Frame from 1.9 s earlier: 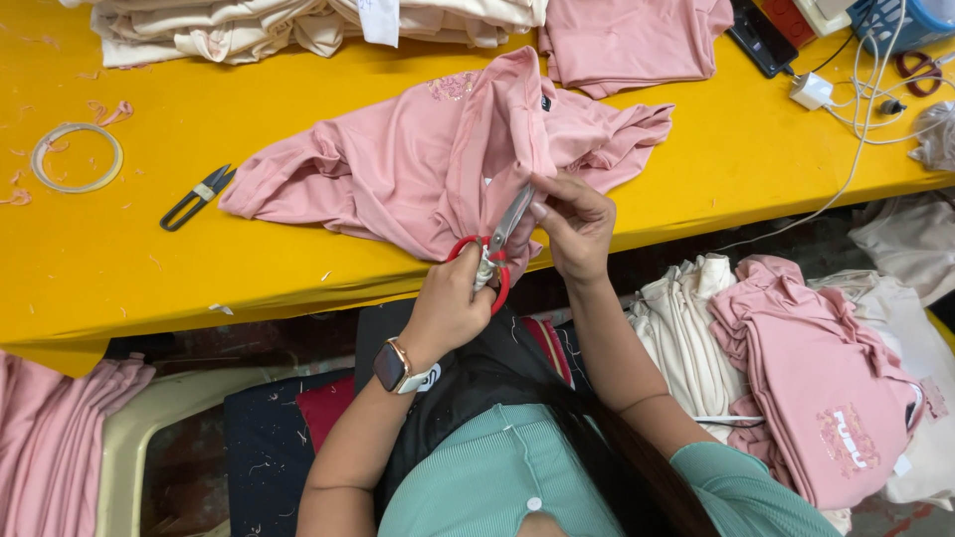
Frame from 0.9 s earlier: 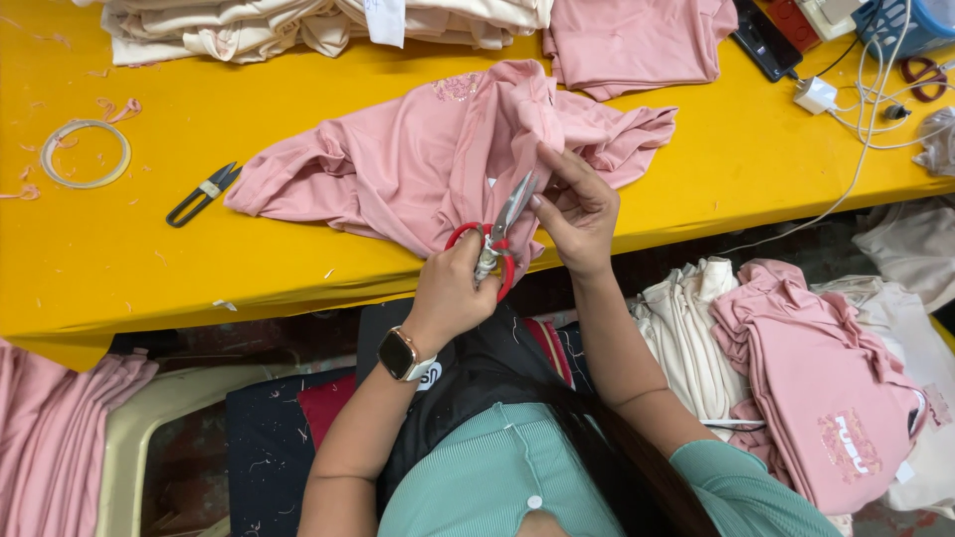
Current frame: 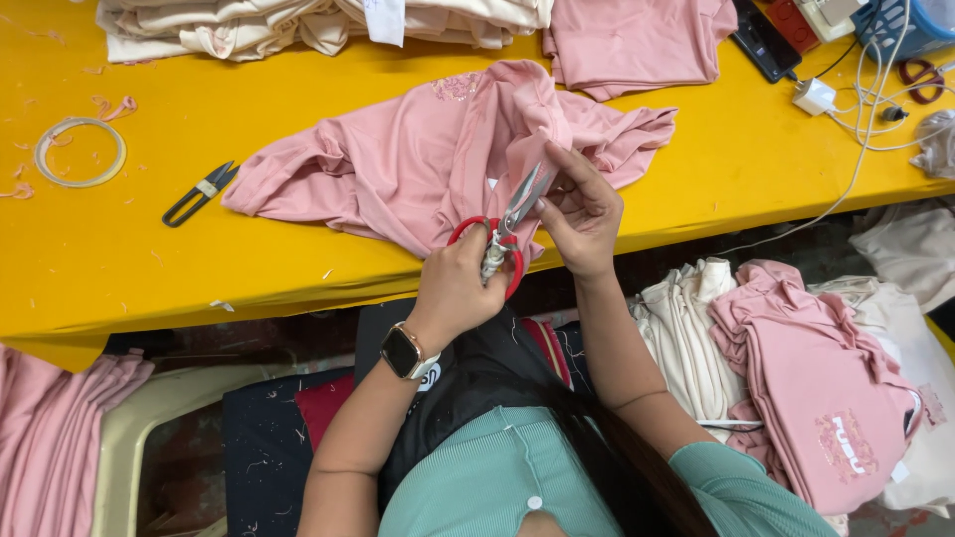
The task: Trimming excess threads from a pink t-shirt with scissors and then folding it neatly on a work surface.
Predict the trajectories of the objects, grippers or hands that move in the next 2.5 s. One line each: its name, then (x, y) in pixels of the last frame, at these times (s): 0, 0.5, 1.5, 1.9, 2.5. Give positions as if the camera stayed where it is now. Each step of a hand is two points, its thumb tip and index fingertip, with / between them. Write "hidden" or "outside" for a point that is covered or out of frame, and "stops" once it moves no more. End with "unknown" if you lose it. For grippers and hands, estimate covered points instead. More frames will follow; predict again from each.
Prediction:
red-handled scissors: (501, 237) (499, 241) (504, 236) (486, 229) (150, 234)
left hand: (500, 276)/(492, 252) (495, 280)/(490, 259) (504, 271)/(498, 252) (484, 272)/(485, 241) (148, 255)/(128, 247)
right hand: (535, 198)/(556, 147) (535, 196)/(555, 148) (531, 199)/(561, 145) (526, 203)/(570, 135) (532, 243)/(528, 218)

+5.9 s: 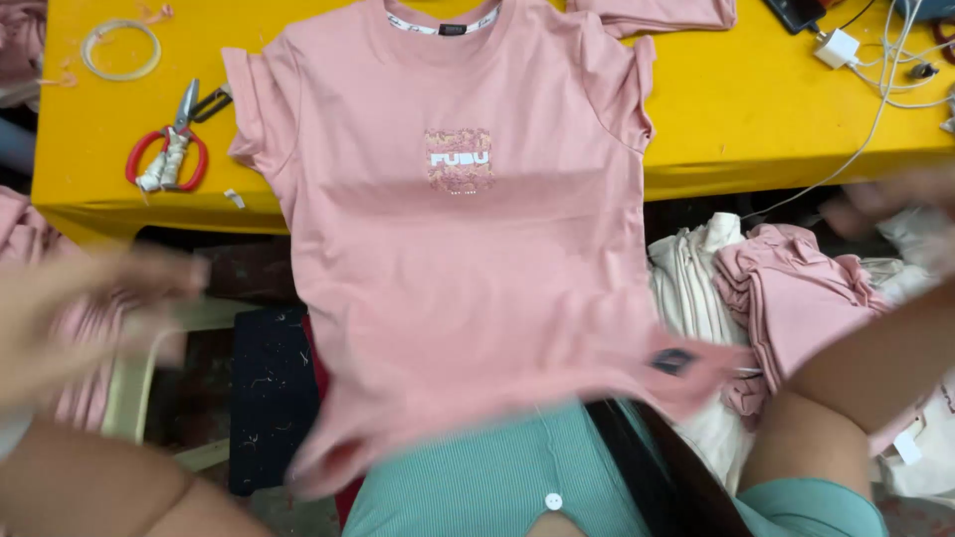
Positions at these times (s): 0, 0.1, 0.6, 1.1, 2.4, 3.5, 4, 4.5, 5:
pink FUBU t-shirt: (463, 216) (459, 210) (466, 201) (464, 199) (440, 221) (464, 212) (467, 202) stops
left hand: (182, 337)/(202, 276) (225, 181)/(229, 165) (313, 43)/(305, 18) (396, 29)/(391, 19) (298, 75)/(321, 50) (499, 97)/(511, 61) (446, 53)/(460, 43) (446, 54)/(455, 50) (456, 62)/(454, 52)
right hand: (855, 195)/(811, 145) (746, 135)/(739, 92) (651, 55)/(676, 22) (541, 41)/(551, 28) (404, 165)/(396, 129) (559, 101)/(568, 75) (565, 86)/(555, 69) (558, 86)/(544, 80) (513, 111)/(525, 87)

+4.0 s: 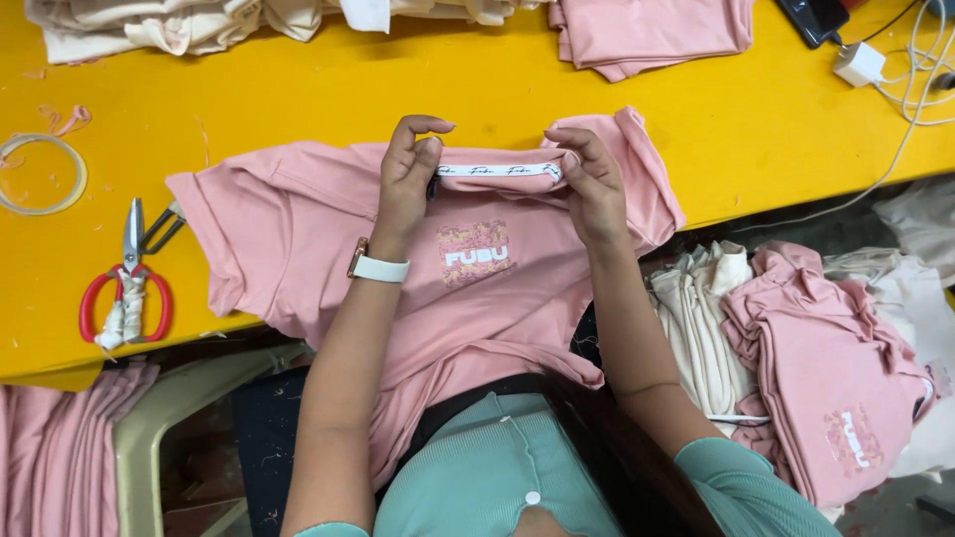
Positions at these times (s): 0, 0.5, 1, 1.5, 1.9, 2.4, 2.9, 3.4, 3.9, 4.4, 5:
pink FUBU t-shirt: (470, 283) (469, 283) (471, 285) (468, 286) (468, 285) (469, 286) (457, 290) (453, 300) (453, 303) (446, 303) (453, 300)
left hand: (433, 135)/(447, 122) (433, 139)/(443, 131) (446, 145)/(441, 133) (439, 147)/(431, 138) (436, 148)/(427, 140) (456, 194)/(442, 151) (325, 208)/(314, 169) (289, 203)/(307, 176) (244, 198)/(254, 190) (213, 199)/(226, 197) (218, 193)/(230, 192)
right hand: (571, 152)/(558, 128) (565, 161)/(548, 150) (516, 193)/(526, 158) (544, 186)/(542, 157) (549, 181)/(546, 161) (568, 176)/(558, 164) (600, 139)/(599, 109) (613, 128)/(613, 111) (605, 160)/(596, 159) (589, 186)/(575, 178) (591, 193)/(571, 185)

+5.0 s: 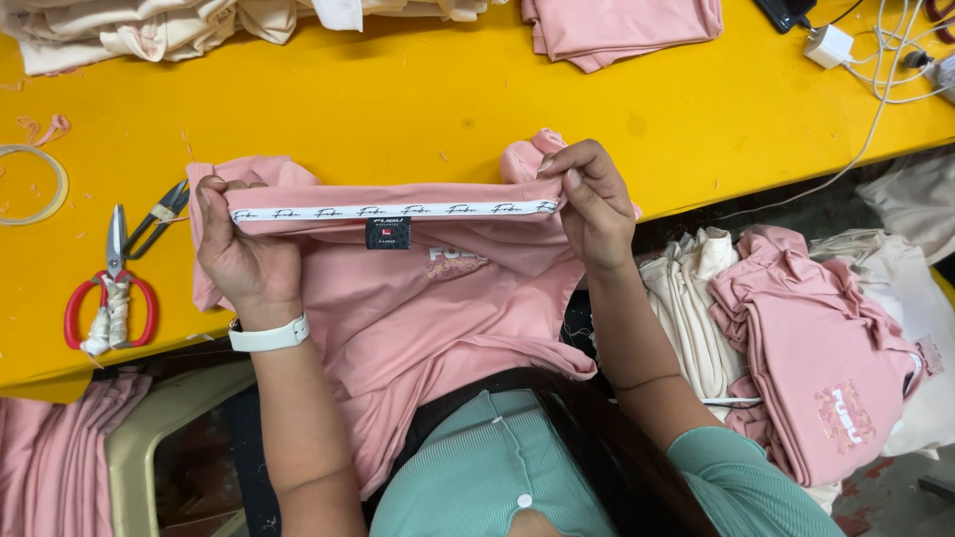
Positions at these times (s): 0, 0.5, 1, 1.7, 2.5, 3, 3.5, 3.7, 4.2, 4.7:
pink FUBU t-shirt: (445, 291) (442, 291) (446, 253) (436, 263) (451, 282) (454, 286) (453, 288) (447, 285) (455, 288) (456, 287)
black thread snips: (160, 216) (160, 216) (146, 184) (134, 156) (475, 179) (484, 199) (475, 193) (445, 176) (490, 197) (468, 192)
left hand: (205, 191)/(218, 190) (289, 165)/(306, 126) (263, 78)/(223, 37) (133, 175)/(119, 177) (465, 168)/(481, 157) (478, 165)/(485, 165) (466, 172)/(472, 169) (450, 156)/(447, 159) (462, 180)/(477, 173) (445, 194)/(461, 177)
right hand: (575, 175)/(554, 169) (590, 115)/(580, 105) (635, 48)/(656, 23) (507, 85)/(484, 71) (500, 164)/(499, 137) (484, 169)/(491, 169) (483, 177)/(491, 178) (487, 184)/(491, 183) (478, 190)/(486, 187) (477, 193)/(485, 194)

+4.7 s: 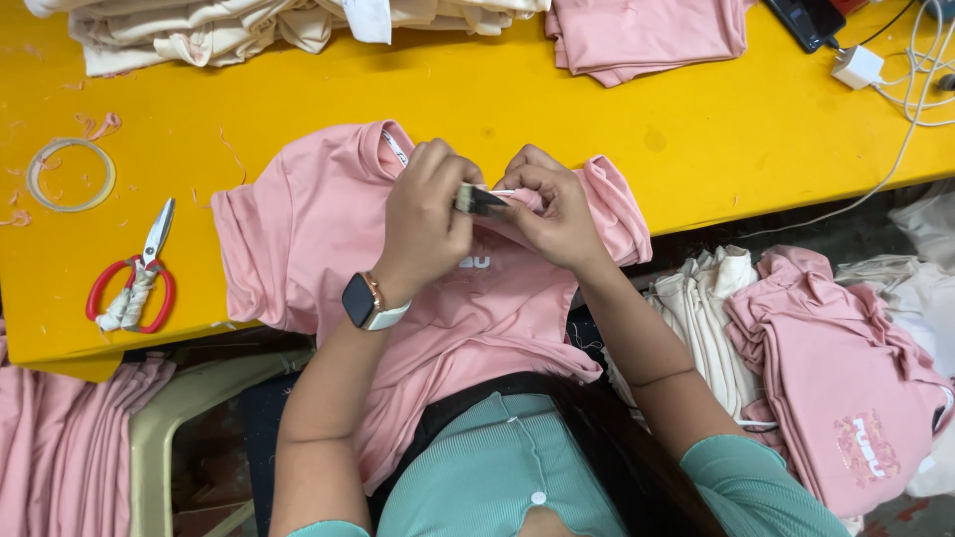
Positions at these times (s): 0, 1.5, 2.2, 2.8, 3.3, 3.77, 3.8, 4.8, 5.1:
black thread snips: (477, 200) (488, 193) (466, 181) (473, 184) (471, 183) (473, 184) (473, 184) (441, 180) (454, 184)
left hand: (456, 201)/(472, 185) (458, 196)/(478, 182) (465, 189)/(465, 174) (472, 193)/(472, 176) (469, 193)/(468, 172) (472, 191)/(470, 172) (473, 191)/(470, 172) (449, 180)/(458, 171) (449, 194)/(451, 169)

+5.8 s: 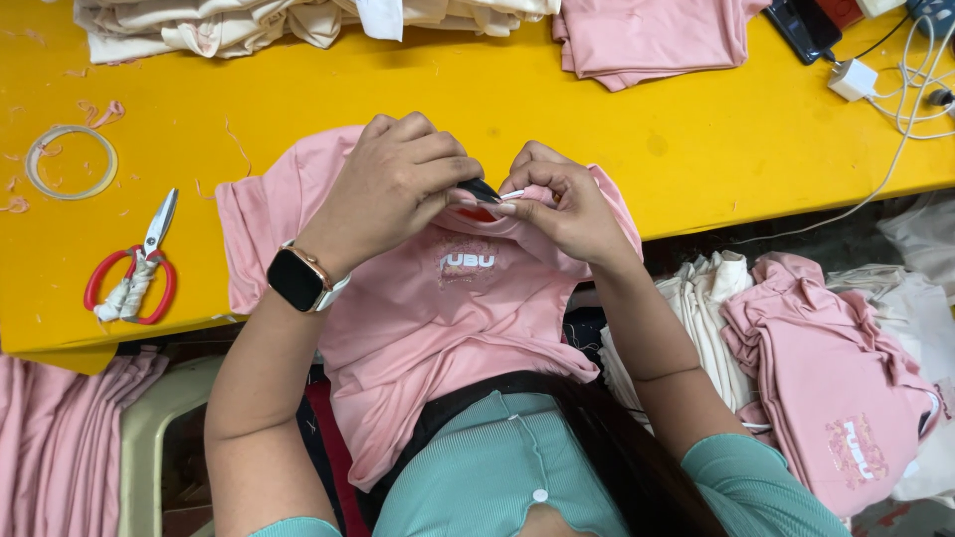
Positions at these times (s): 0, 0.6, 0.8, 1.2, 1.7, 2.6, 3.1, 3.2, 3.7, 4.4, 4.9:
pink FUBU t-shirt: (455, 291) (455, 291) (455, 291) (454, 292) (455, 292) (457, 291) (453, 288) (445, 282) (470, 242) (457, 191) (469, 207)
black thread snips: (476, 188) (474, 185) (477, 186) (477, 186) (483, 188) (482, 184) (322, 90) (191, 129) hidden hidden (136, 181)
left hand: (476, 197)/(472, 179) (472, 194)/(467, 177) (474, 195)/(470, 178) (475, 196)/(469, 178) (480, 200)/(477, 179) (482, 193)/(476, 176) (314, 112)/(312, 96) (195, 136)/(187, 130) (321, 144)/(315, 135) outside (234, 104)/(174, 98)
right hand: (499, 208)/(500, 202) (500, 206)/(501, 202) (500, 206)/(501, 202) (501, 207)/(502, 201) (502, 205)/(503, 201) (504, 205)/(506, 199) (513, 183)/(509, 182) (530, 168)/(522, 154) (606, 91)/(604, 82) outside (667, 44)/(682, 27)

